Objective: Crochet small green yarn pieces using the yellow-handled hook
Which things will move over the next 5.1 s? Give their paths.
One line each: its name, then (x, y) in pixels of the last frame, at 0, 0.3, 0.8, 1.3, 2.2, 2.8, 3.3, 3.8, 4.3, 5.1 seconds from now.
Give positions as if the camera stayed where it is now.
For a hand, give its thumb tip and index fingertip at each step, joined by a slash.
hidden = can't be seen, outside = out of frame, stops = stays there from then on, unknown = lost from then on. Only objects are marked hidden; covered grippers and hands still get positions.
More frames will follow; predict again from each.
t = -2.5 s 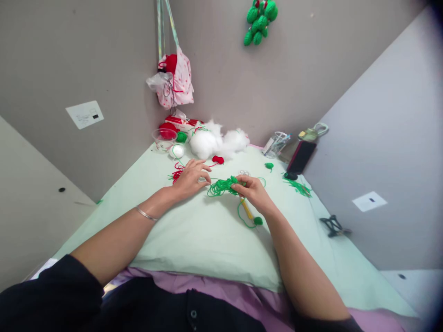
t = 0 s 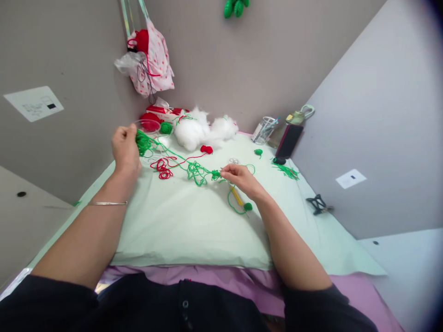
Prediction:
loose tangle of green yarn: (144, 144) (149, 160) (142, 157) (150, 157) stops
yellow-handled crochet hook: (237, 197) (237, 197) (237, 197) (237, 197) (248, 205) (247, 189) (259, 219) (271, 238) (284, 240) (269, 234)
small green crochet piece: (248, 207) (248, 207) (248, 207) hidden hidden (239, 223) (230, 220) (236, 223) (250, 233) (231, 217)
right hand: (219, 173)/(222, 177) (214, 177)/(216, 184) (233, 167)/(237, 173) (242, 199)/(239, 193) (254, 217)/(247, 209) (240, 202)/(239, 192) (235, 212)/(238, 204) (239, 221)/(242, 219) (256, 228)/(258, 227) (243, 218)/(240, 212)

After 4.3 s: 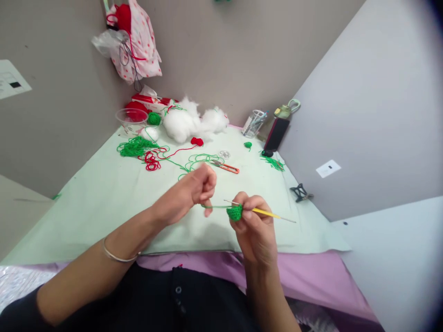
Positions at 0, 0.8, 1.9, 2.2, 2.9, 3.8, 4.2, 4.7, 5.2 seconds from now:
yellow-handled crochet hook: (262, 212) (250, 209) (260, 206) (265, 203) (261, 207) (261, 197) (235, 231) (254, 211) (255, 205)
small green crochet piece: (235, 213) (218, 200) (217, 202) (216, 203) (220, 203) (220, 203) (213, 202) (221, 203) (220, 202)
left hand: (208, 156)/(211, 181) (223, 200)/(224, 177) (221, 200)/(222, 182) (220, 202)/(220, 181) (223, 200)/(222, 177) (224, 200)/(224, 184) (223, 202)/(219, 180) (225, 202)/(222, 181) (224, 200)/(225, 184)
right hand: (241, 209)/(243, 209) (230, 202)/(226, 196) (238, 201)/(233, 198) (243, 201)/(233, 200) (240, 201)/(231, 199) (245, 196)/(235, 198) (224, 212)/(215, 203) (228, 204)/(221, 198) (235, 198)/(228, 196)

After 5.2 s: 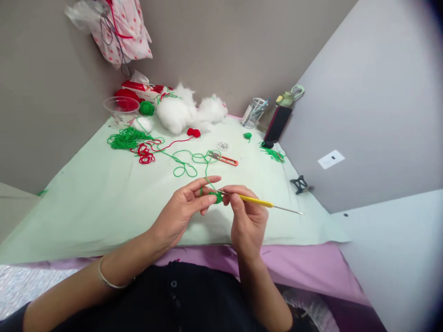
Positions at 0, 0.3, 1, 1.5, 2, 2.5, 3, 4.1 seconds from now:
yellow-handled crochet hook: (255, 201) (262, 192) (262, 200) (270, 203) (262, 192) (232, 230) (239, 219) (246, 224)
right hand: (234, 192)/(226, 191) (245, 190)/(235, 193) (239, 194)/(230, 193) (239, 195)/(231, 192) (244, 190)/(234, 192) (224, 205)/(216, 197) (225, 200)/(217, 194) (226, 206)/(216, 200)

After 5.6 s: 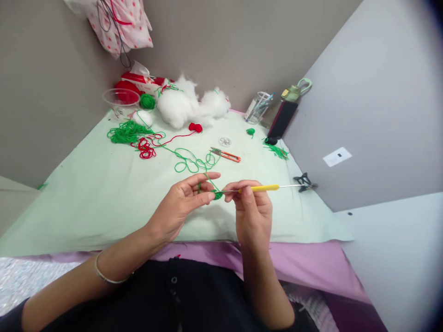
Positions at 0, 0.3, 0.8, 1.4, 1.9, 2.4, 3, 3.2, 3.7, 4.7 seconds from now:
yellow-handled crochet hook: (263, 188) (256, 213) (260, 196) (264, 191) (253, 212) (273, 191) (265, 188) (272, 196) (274, 205) (272, 190)
right hand: (244, 186)/(234, 188) (228, 200)/(218, 193) (238, 189)/(229, 188) (245, 187)/(235, 191) (232, 193)/(226, 187) (247, 187)/(239, 184) (250, 184)/(240, 187) (248, 191)/(237, 190) (241, 195)/(232, 190) (254, 187)/(240, 190)

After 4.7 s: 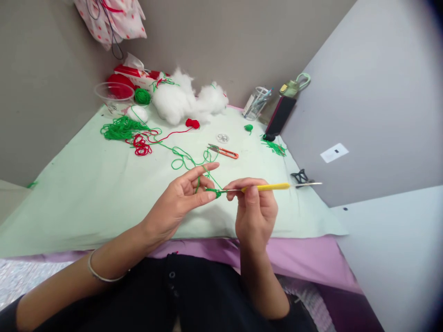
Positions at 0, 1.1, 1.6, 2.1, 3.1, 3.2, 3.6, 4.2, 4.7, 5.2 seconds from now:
yellow-handled crochet hook: (269, 187) (261, 208) (259, 184) (267, 210) (257, 184) (257, 183) (252, 210) (258, 193) (251, 191) (261, 188)
left hand: (218, 192)/(218, 164) (218, 185)/(223, 175) (218, 188)/(221, 170) (218, 185)/(222, 171) (214, 185)/(221, 168) (214, 187)/(219, 169) (214, 190)/(217, 170) (218, 186)/(219, 166) (217, 187)/(218, 166) (213, 189)/(217, 170)
right hand: (251, 184)/(236, 187) (232, 194)/(226, 187) (246, 181)/(235, 183) (234, 194)/(224, 189) (242, 181)/(232, 181) (245, 179)/(234, 182) (227, 199)/(217, 189) (231, 186)/(222, 182) (234, 185)/(224, 183) (242, 185)/(231, 185)

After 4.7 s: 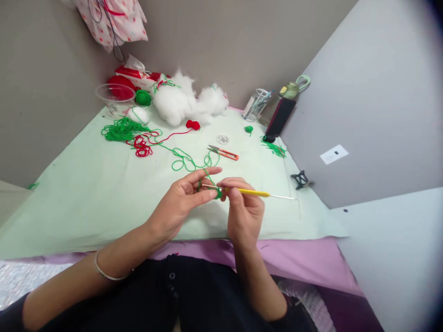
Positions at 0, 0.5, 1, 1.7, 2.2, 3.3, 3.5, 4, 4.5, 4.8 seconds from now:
yellow-handled crochet hook: (253, 193) (262, 190) (239, 223) (269, 198) (259, 185) (269, 196) (254, 193) (262, 200) (258, 195) (236, 222)
small green crochet piece: (218, 193) (213, 192) (215, 199) (210, 187) (215, 192) (211, 186) (217, 192) (212, 191) (218, 193) (215, 198)
right hand: (235, 187)/(226, 185) (243, 187)/(232, 187) (226, 200)/(217, 193) (238, 190)/(231, 185) (246, 182)/(235, 185) (241, 189)/(233, 184) (236, 187)/(227, 184) (237, 194)/(225, 189) (240, 189)/(229, 187) (225, 197)/(220, 189)

